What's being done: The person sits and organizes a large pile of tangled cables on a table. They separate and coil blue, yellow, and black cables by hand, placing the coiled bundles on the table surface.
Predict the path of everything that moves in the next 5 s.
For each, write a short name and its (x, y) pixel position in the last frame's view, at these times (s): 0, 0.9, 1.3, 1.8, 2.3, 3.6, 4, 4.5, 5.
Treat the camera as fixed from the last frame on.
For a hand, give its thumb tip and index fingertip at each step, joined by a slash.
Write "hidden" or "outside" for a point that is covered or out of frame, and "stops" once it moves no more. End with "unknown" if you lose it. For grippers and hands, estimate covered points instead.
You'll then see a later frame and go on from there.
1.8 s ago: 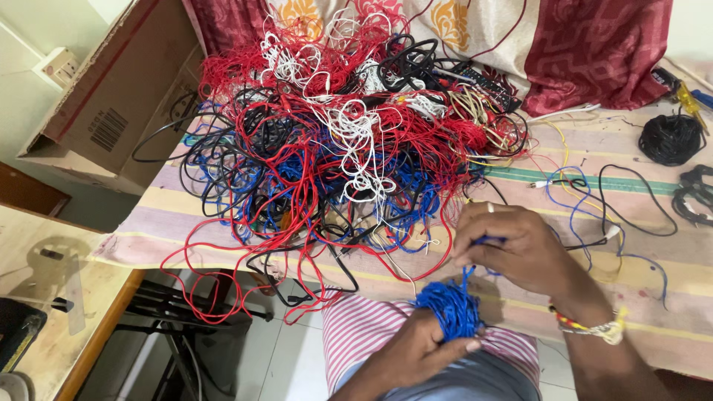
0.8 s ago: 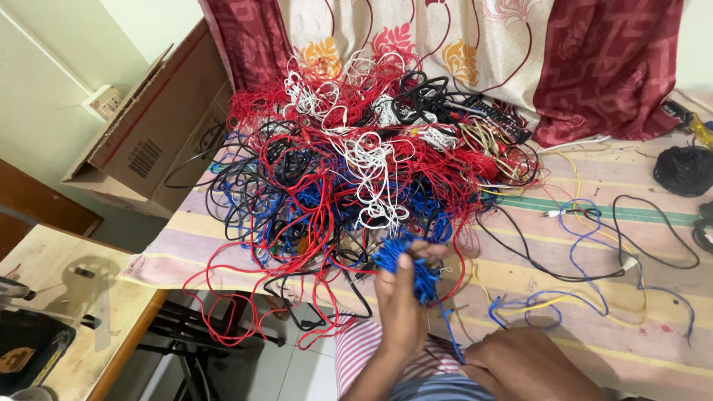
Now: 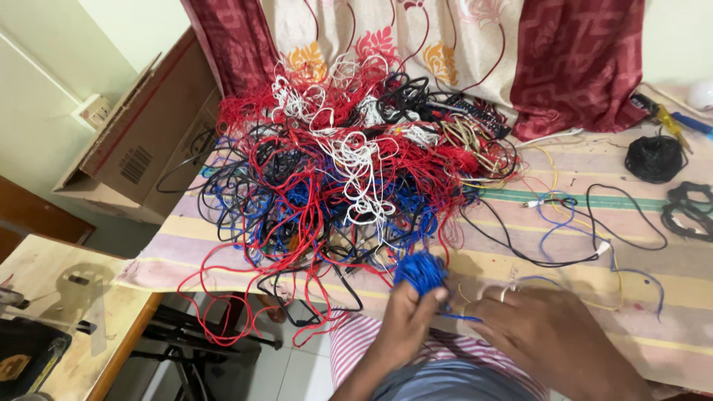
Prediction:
blue cable bundle: (421, 274) (411, 297) (392, 262) (369, 275) (389, 285) (442, 373) (443, 379) (445, 385) (441, 387)
left hand: (443, 291)/(445, 299) (396, 313)/(430, 316) (424, 269)/(428, 261) (404, 296)/(394, 299) (419, 312)/(395, 315) outside outside outside outside/(443, 398)
right hand: (482, 333)/(484, 319) (441, 293)/(433, 297) (443, 335)/(450, 329) (563, 239)/(545, 211) (648, 254)/(658, 219) (456, 397)/(431, 344) (459, 398)/(441, 356) outside/(447, 365) outside/(451, 372)

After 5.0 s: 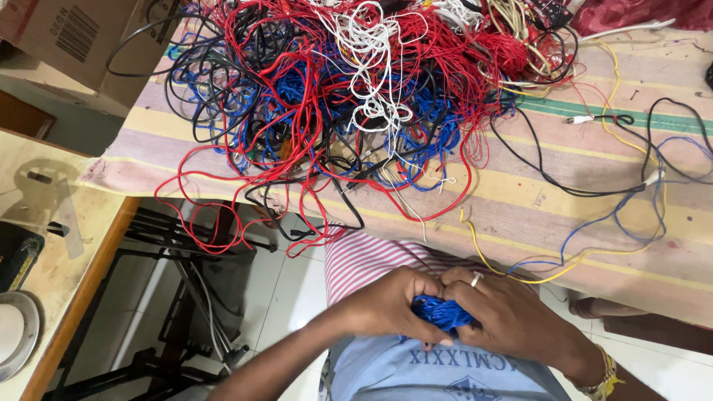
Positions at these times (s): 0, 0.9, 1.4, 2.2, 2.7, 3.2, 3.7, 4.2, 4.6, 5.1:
blue cable bundle: (442, 313) (440, 311) (440, 297) (462, 302) (446, 252) (445, 232) (478, 270) (473, 241) (473, 249) (384, 221)
left hand: (446, 344)/(444, 325) (436, 356)/(478, 295) (436, 323)/(435, 287) (421, 303)/(421, 294) (408, 246)/(407, 246) (406, 235)/(405, 230) (432, 276)/(435, 258) (438, 233)/(436, 233) (468, 273)/(456, 214) (408, 235)/(405, 222)
right hand: (460, 327)/(454, 299) (459, 335)/(447, 295) (454, 318)/(445, 282) (453, 283)/(438, 266) (494, 277)/(482, 265) (462, 287)/(465, 279) (474, 271)/(461, 232) (485, 274)/(492, 265) (481, 240)/(471, 234) (481, 257)/(475, 239)

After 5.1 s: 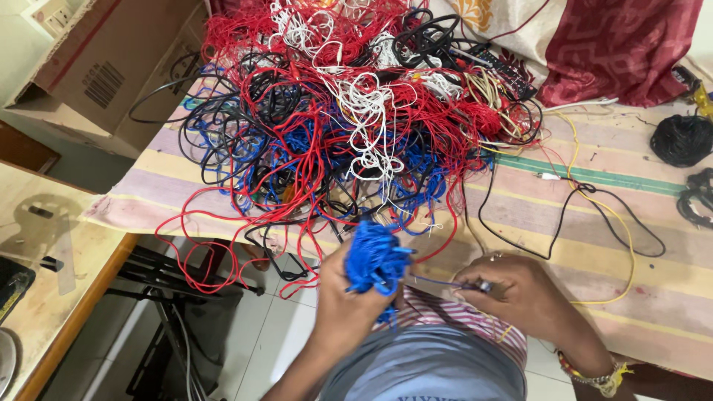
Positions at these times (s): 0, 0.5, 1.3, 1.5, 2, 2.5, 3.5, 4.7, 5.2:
blue cable bundle: (375, 262) (200, 270) (391, 285) (442, 287) (420, 272) (430, 283) (425, 308) (432, 287) (416, 268)
left hand: (399, 274)/(395, 262) (241, 254)/(234, 244) (413, 311)/(404, 275) (456, 313)/(457, 278) (434, 302)/(428, 269) (416, 309)/(408, 280) (425, 333)/(425, 305) (429, 320)/(430, 293) (409, 295)/(394, 254)
right hand: (465, 298)/(460, 281) (510, 249)/(497, 239) (544, 300)/(531, 270) (440, 356)/(426, 302) (460, 336)/(451, 310) (471, 353)/(466, 331) (530, 340)/(526, 316) (435, 338)/(421, 295) (461, 339)/(455, 313)

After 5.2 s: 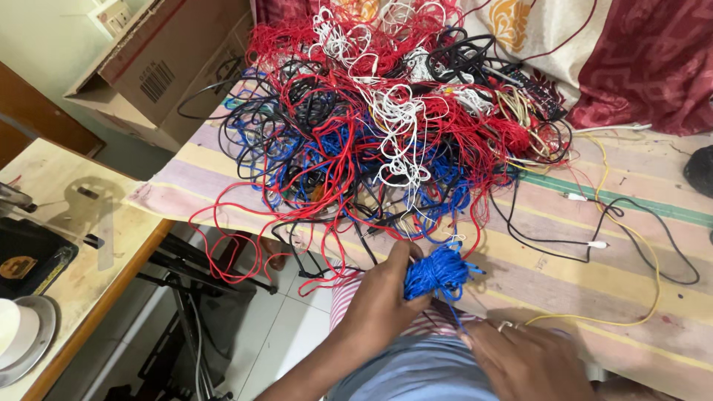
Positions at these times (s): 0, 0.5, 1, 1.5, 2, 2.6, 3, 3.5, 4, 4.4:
blue cable bundle: (437, 274) (478, 312) (433, 275) (478, 317) (433, 265) (446, 275) (505, 256) outside (689, 179) (707, 171)
left hand: (428, 299)/(416, 257) (422, 317)/(438, 263) (425, 302)/(414, 252) (439, 326)/(441, 304) (442, 292)/(424, 255) (447, 309)/(445, 273) (464, 322)/(446, 264) (445, 256)/(436, 213) (448, 256)/(439, 215) (447, 257)/(439, 219)
right hand: (477, 348)/(472, 322) (474, 265)/(462, 251) (472, 325)/(462, 308) (479, 309)/(471, 297) (456, 298)/(449, 298) (467, 298)/(460, 299) (459, 300)/(455, 275) (692, 180)/outside (667, 195)/(705, 177) (636, 230)/(646, 218)

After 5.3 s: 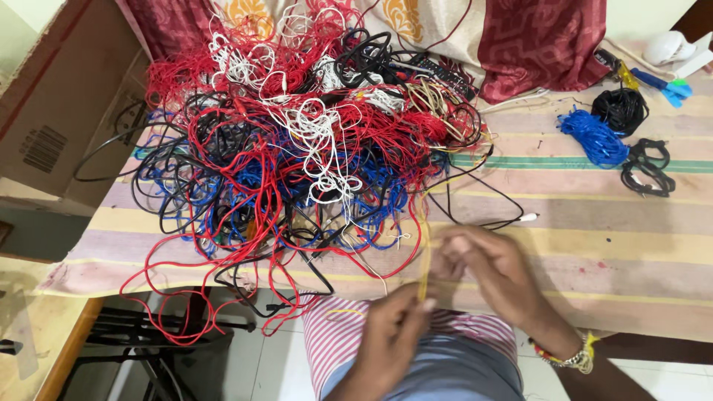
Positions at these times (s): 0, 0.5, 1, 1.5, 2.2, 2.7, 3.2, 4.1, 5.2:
thin yellow cable: (426, 262) (393, 210) (490, 205) (422, 286) (421, 240) (403, 291) (427, 241) (430, 238) (409, 283)
left hand: (432, 301)/(441, 294) (329, 305)/(348, 297) (325, 322)/(350, 315) (416, 299)/(419, 320) (370, 274)/(386, 266) (396, 301)/(409, 290) (395, 296)/(413, 301) (407, 309)/(425, 319) (406, 308)/(421, 313)
right hand: (463, 241)/(445, 239) (469, 159)/(463, 136) (579, 99)/(568, 100) (434, 311)/(410, 265) (522, 246)/(523, 189) (424, 309)/(413, 279) (446, 242)/(442, 234) (451, 226)/(450, 220) (425, 277)/(420, 269)

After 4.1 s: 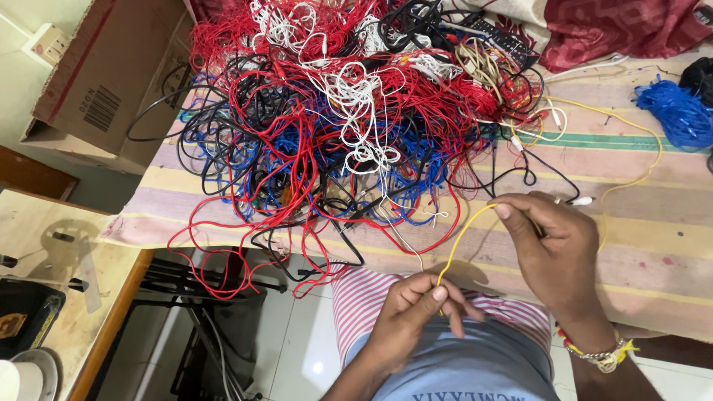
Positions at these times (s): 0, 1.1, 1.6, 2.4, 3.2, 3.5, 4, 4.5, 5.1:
thin yellow cable: (474, 217) (447, 262) (447, 273) (444, 272) (433, 281) (377, 263) (432, 262) (471, 294) (378, 258)
left hand: (442, 288)/(460, 300) (440, 287)/(456, 293) (457, 326)/(475, 299) (444, 268)/(466, 245) (421, 315)/(444, 328) (349, 248)/(360, 247) (437, 260)/(448, 263) (474, 311)/(484, 317) (351, 246)/(362, 247)
right hand: (499, 206)/(498, 199) (464, 257)/(460, 249) (459, 254)/(452, 249) (491, 314)/(480, 298) (489, 271)/(469, 249) (460, 299)/(461, 279) (485, 306)/(476, 288) (497, 284)/(472, 277) (499, 309)/(489, 293)

